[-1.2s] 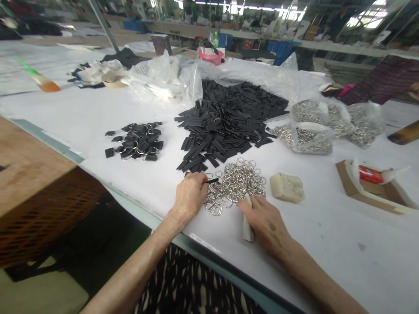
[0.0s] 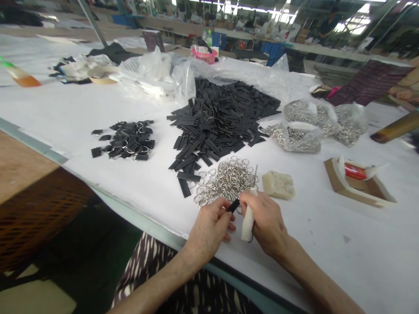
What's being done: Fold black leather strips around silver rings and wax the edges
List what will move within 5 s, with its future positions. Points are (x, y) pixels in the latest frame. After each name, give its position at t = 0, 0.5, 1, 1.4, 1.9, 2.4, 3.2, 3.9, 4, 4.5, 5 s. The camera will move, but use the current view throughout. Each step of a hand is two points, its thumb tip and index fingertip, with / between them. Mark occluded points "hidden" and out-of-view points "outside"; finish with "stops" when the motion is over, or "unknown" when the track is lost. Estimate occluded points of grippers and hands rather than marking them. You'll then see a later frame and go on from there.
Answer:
white-handled awl: (249, 218) (253, 220) (261, 213) (260, 213) (252, 222) (255, 217) (251, 216) (242, 235) (245, 233) (254, 214) (253, 213)
black leather strip: (232, 208) (235, 206) (237, 206) (232, 209) (231, 211) (231, 210) (231, 216) (222, 207) (224, 205) (228, 205) (228, 205)
silver ring: (240, 208) (238, 200) (241, 200) (237, 196) (230, 204) (230, 210) (232, 214) (224, 209) (226, 211) (231, 211) (232, 211)
left hand: (232, 212)/(235, 213) (232, 213)/(233, 193) (233, 213)/(236, 194) (235, 209)/(232, 195) (236, 212)/(231, 194) (235, 211)/(234, 201) (236, 209)/(238, 216) (226, 200)/(223, 207) (227, 202)/(224, 208) (236, 212)/(239, 210) (234, 210)/(238, 216)
right hand: (244, 203)/(240, 209) (244, 204)/(241, 210) (247, 203)/(247, 199) (248, 201)/(248, 200) (239, 207)/(236, 205) (238, 206)/(240, 204) (239, 207)/(241, 207) (235, 219)/(231, 232) (235, 217)/(233, 226) (239, 210)/(244, 207) (238, 209)/(241, 204)

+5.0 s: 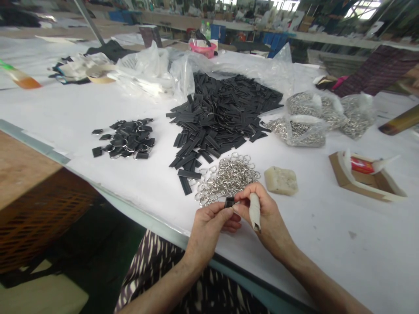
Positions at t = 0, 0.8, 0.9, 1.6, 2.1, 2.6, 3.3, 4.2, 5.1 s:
white-handled awl: (255, 209) (254, 207) (254, 208) (252, 210) (253, 212) (284, 200) (320, 185) (326, 176) (343, 181)
silver ring: (233, 208) hidden hidden hidden hidden (225, 215) (226, 213) (233, 209) (236, 214)
left hand: (234, 207)/(239, 213) (238, 213)/(243, 210) (237, 213)/(243, 210) (238, 210)/(241, 213) (233, 208)/(236, 210) (229, 205)/(229, 210) (230, 203)/(228, 210) (239, 203)/(236, 205) (238, 206)/(232, 215)
right hand: (238, 206)/(242, 201) (239, 208)/(245, 205) (239, 209)/(245, 204) (239, 209)/(242, 206) (237, 206)/(241, 204) (263, 193)/(260, 192) (294, 173)/(295, 189) (303, 172)/(305, 182) (304, 176)/(308, 185)

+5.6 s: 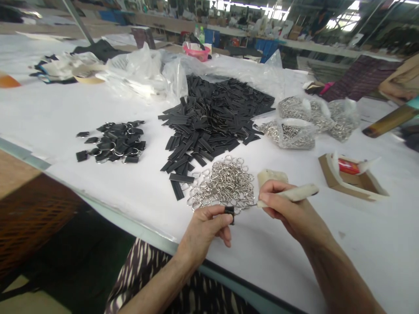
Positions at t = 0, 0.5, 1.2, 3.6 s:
white-handled awl: (287, 195) (280, 196) (271, 194) (272, 205)
black leather strip: (229, 212) (231, 213) (234, 223) hidden
silver ring: (232, 222) (234, 224) (235, 234) hidden
left hand: (234, 216)/(229, 224) (235, 218)/(234, 226) (238, 224)/(234, 238) (138, 165)/(142, 165)
right hand: (260, 196)/(266, 207) (255, 198)/(260, 209) (248, 197)/(258, 208) (256, 201)/(255, 193)

